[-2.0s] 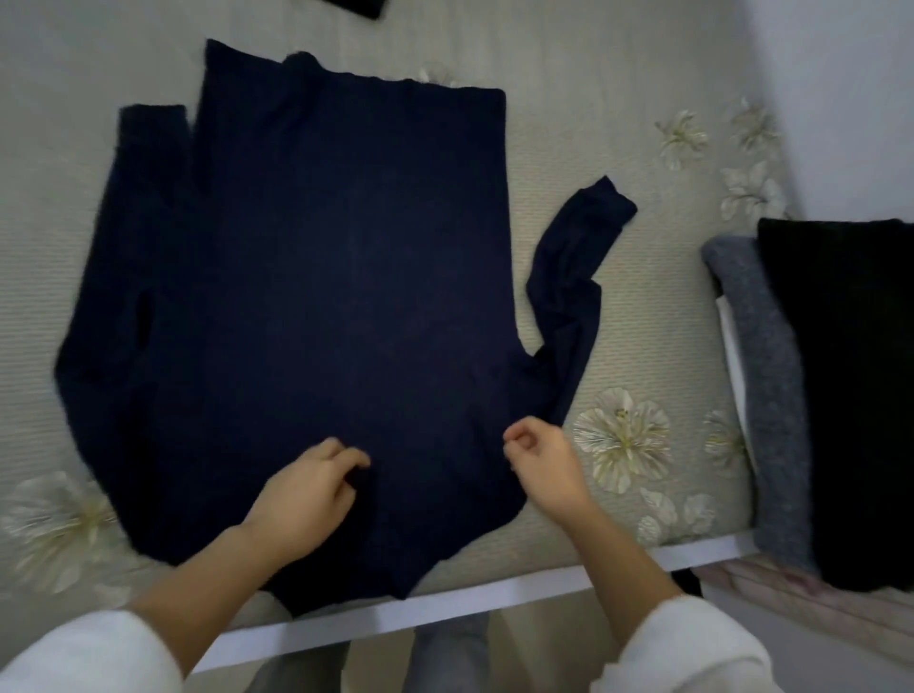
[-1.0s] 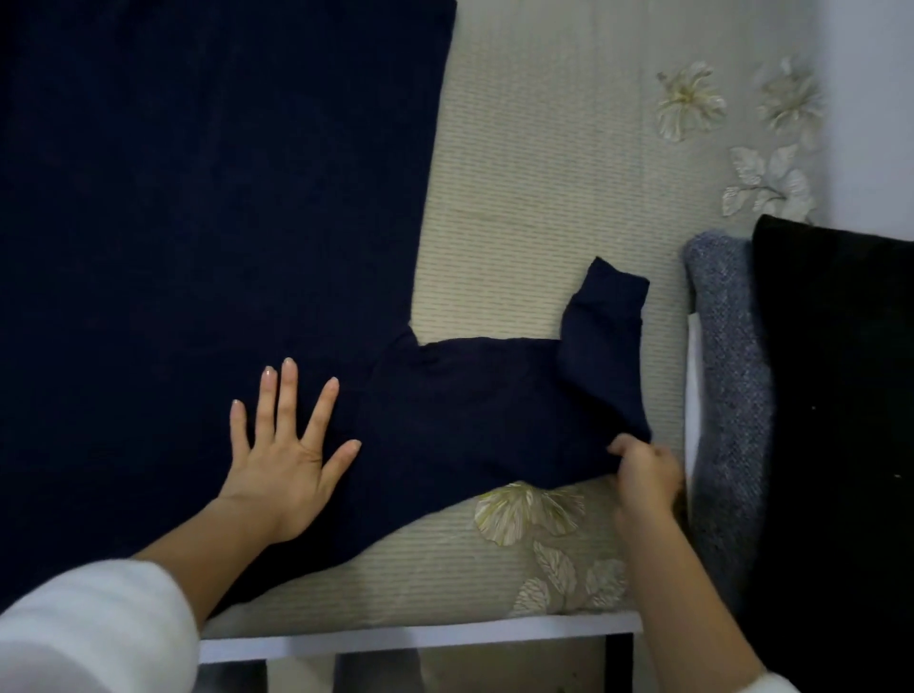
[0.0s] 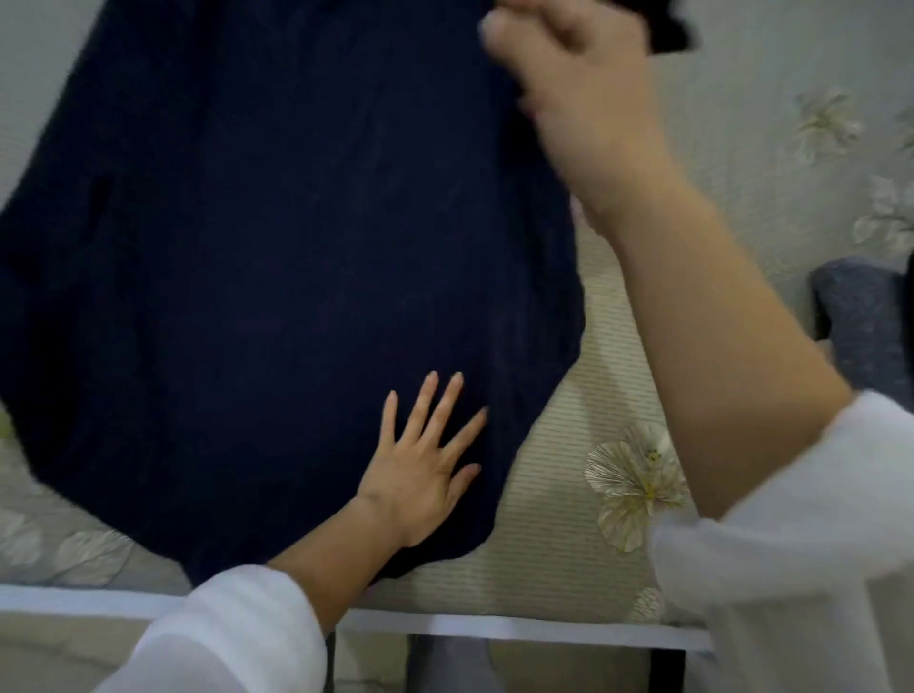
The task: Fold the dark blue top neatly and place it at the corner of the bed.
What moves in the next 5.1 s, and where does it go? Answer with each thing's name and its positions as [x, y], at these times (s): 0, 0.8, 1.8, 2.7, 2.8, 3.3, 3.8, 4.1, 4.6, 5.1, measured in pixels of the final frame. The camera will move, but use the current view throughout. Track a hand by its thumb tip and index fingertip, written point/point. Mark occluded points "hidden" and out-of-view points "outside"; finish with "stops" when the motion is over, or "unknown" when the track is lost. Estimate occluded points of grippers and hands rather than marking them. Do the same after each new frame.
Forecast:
dark blue long-sleeved top: [336, 243] [341, 247] [346, 231] [306, 240] [299, 233] [310, 239] [339, 248] [341, 226] [368, 194] [367, 190]
left hand: [478, 461]/[486, 402] [357, 322]/[371, 270] outside [189, 314]/[194, 236] [172, 303]/[180, 221] [224, 364]/[271, 313] [224, 321]/[219, 251] [238, 171]/[219, 115] [208, 121]/[181, 68] [210, 123]/[177, 74]
right hand: [490, 26]/[479, 35] [414, 322]/[428, 259] [228, 221]/[252, 165] [330, 155]/[314, 144] [335, 131]/[331, 121] [446, 146]/[446, 138] [513, 195]/[556, 191] [369, 146]/[383, 96] outside outside

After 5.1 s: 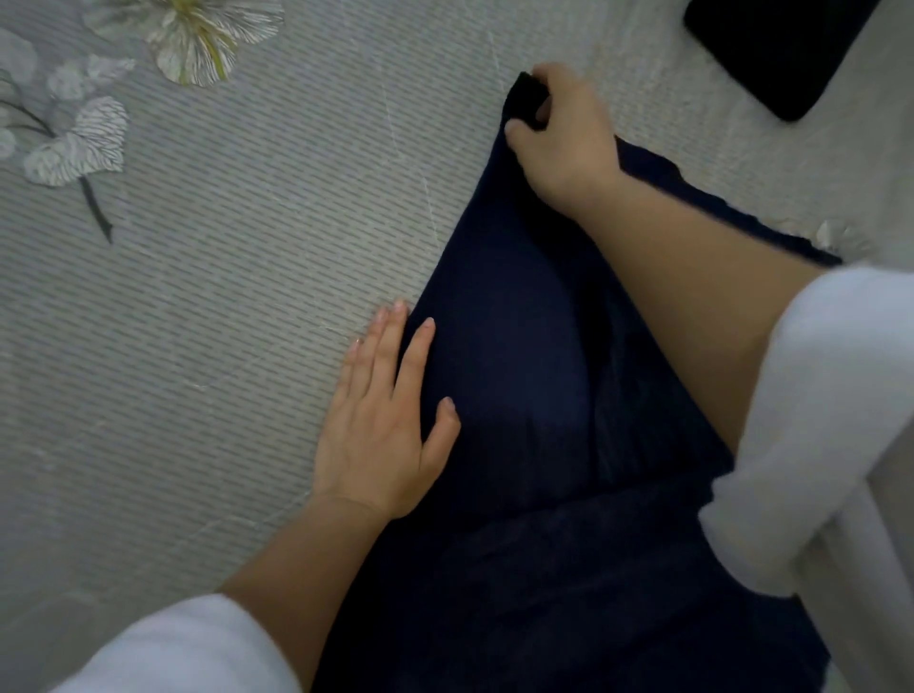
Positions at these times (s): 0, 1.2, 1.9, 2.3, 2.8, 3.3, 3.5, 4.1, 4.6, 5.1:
dark blue long-sleeved top: [586, 457] [568, 673] outside outside outside [589, 682] [589, 682] [589, 682] [581, 679] outside
left hand: [445, 392]/[417, 317] outside outside outside [495, 563]/[446, 590] [481, 651]/[505, 558] [469, 659]/[475, 561] outside outside outside
right hand: [514, 113]/[529, 66] outside outside outside outside outside/[709, 657] outside/[719, 675] outside/[849, 639] [802, 633]/[815, 605] [687, 545]/[735, 528]

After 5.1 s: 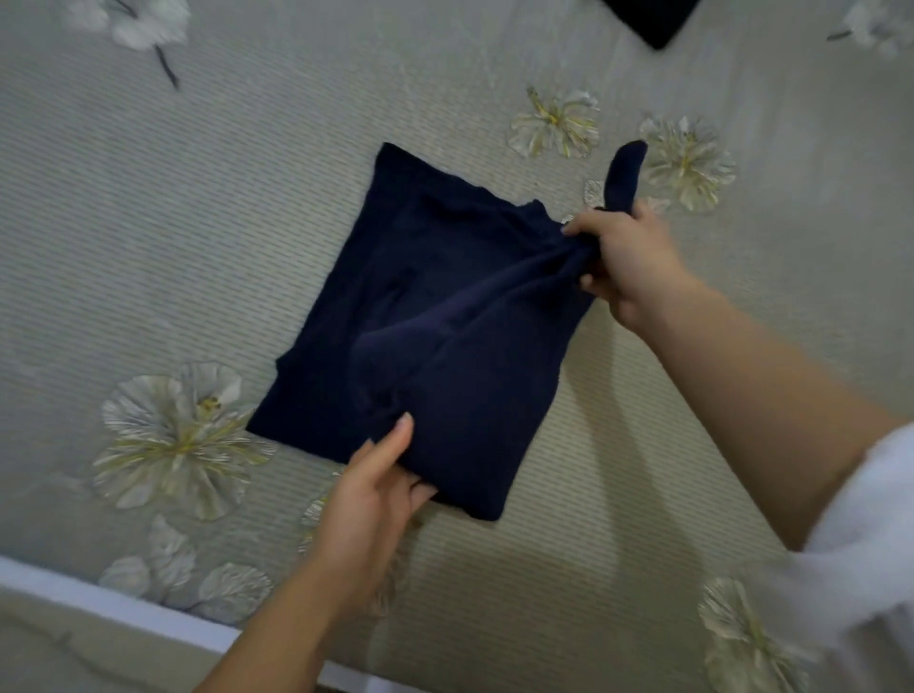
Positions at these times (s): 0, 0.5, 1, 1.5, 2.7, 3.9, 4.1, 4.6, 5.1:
dark blue long-sleeved top: [436, 343] [358, 326] [363, 313] [375, 415] outside outside outside outside outside
left hand: [418, 414]/[431, 377] [268, 428]/[287, 406] [371, 437]/[384, 439] [251, 514]/[233, 454] [350, 593]/[365, 577] outside outside outside outside
right hand: [565, 231]/[590, 212] [355, 197]/[381, 167] [490, 291]/[558, 286] [495, 483]/[495, 513] [759, 667]/[758, 599] outside outside outside outside

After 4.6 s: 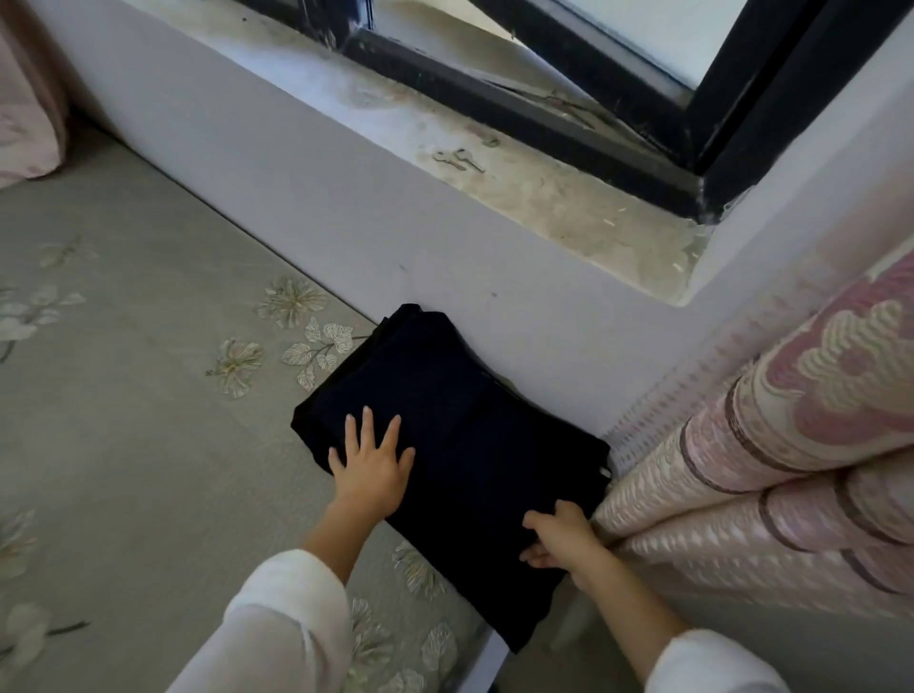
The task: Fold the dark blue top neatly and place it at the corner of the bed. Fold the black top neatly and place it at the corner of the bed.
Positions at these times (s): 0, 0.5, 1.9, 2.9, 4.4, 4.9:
dark blue long-sleeved top: [457, 443] [441, 416] stops
left hand: [411, 444]/[395, 412] [427, 565]/[420, 506] unknown
right hand: [523, 519]/[534, 510] [497, 554]/[491, 504] unknown

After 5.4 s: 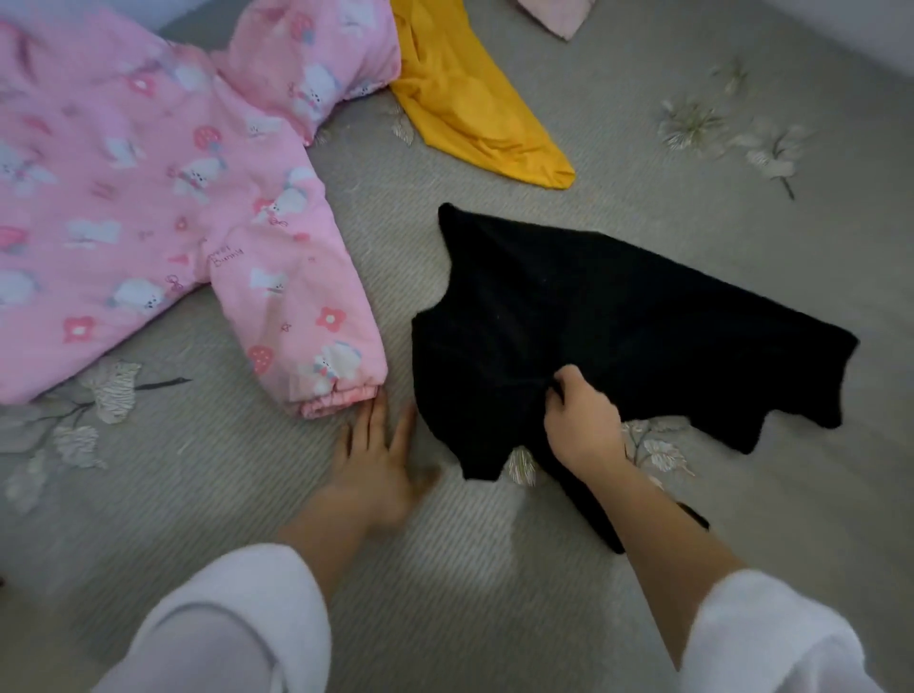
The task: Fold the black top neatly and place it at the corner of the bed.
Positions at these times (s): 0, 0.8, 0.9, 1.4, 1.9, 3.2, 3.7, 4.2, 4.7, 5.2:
black long-sleeved top: [600, 329] outside outside hidden hidden hidden outside outside [820, 670] [860, 692]

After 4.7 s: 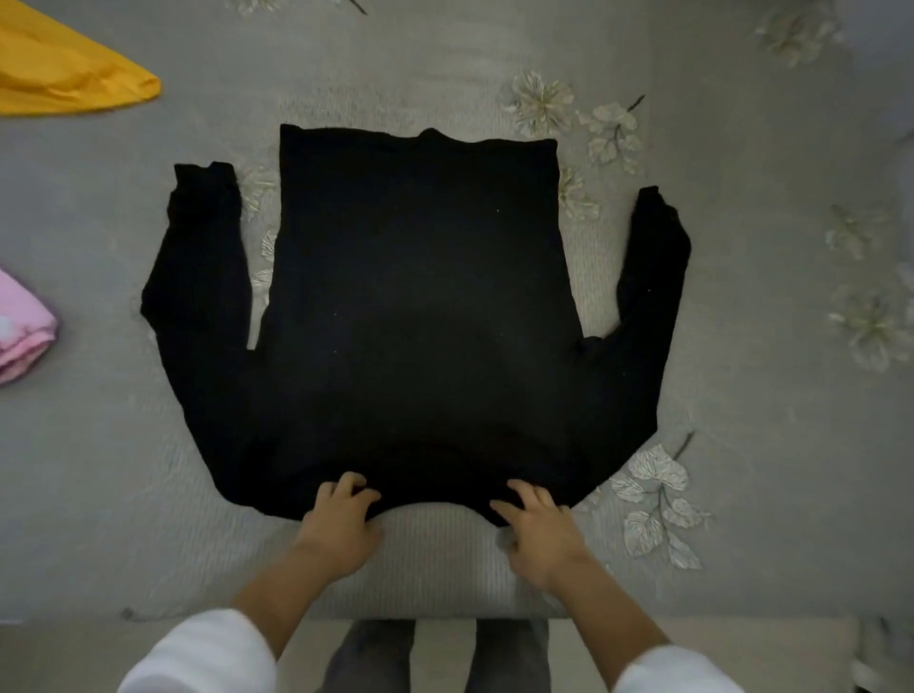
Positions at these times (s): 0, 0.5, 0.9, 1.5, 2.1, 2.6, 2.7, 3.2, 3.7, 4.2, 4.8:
black long-sleeved top: [421, 329] [435, 325] [454, 321] [421, 331] [479, 319] [493, 322] [487, 324] [495, 330] [427, 328] [425, 327] [419, 323]
left hand: [382, 512]/[380, 473] [557, 410]/[529, 371] [567, 413]/[532, 374] [566, 411]/[535, 372] [561, 412]/[528, 373] [640, 432]/[637, 415] [648, 435]/[646, 426] [633, 443]/[605, 380] [529, 441]/[541, 426] [398, 236]/[380, 231] [416, 311]/[396, 270]
right hand: [506, 533]/[488, 491] [680, 363]/[672, 360] [663, 275]/[670, 279] [551, 274]/[573, 262] [748, 301]/[751, 297] [787, 324]/[787, 318] [773, 339]/[761, 332] [653, 235]/[676, 202] [538, 374]/[532, 344] [513, 409]/[510, 351] [490, 405]/[492, 356]

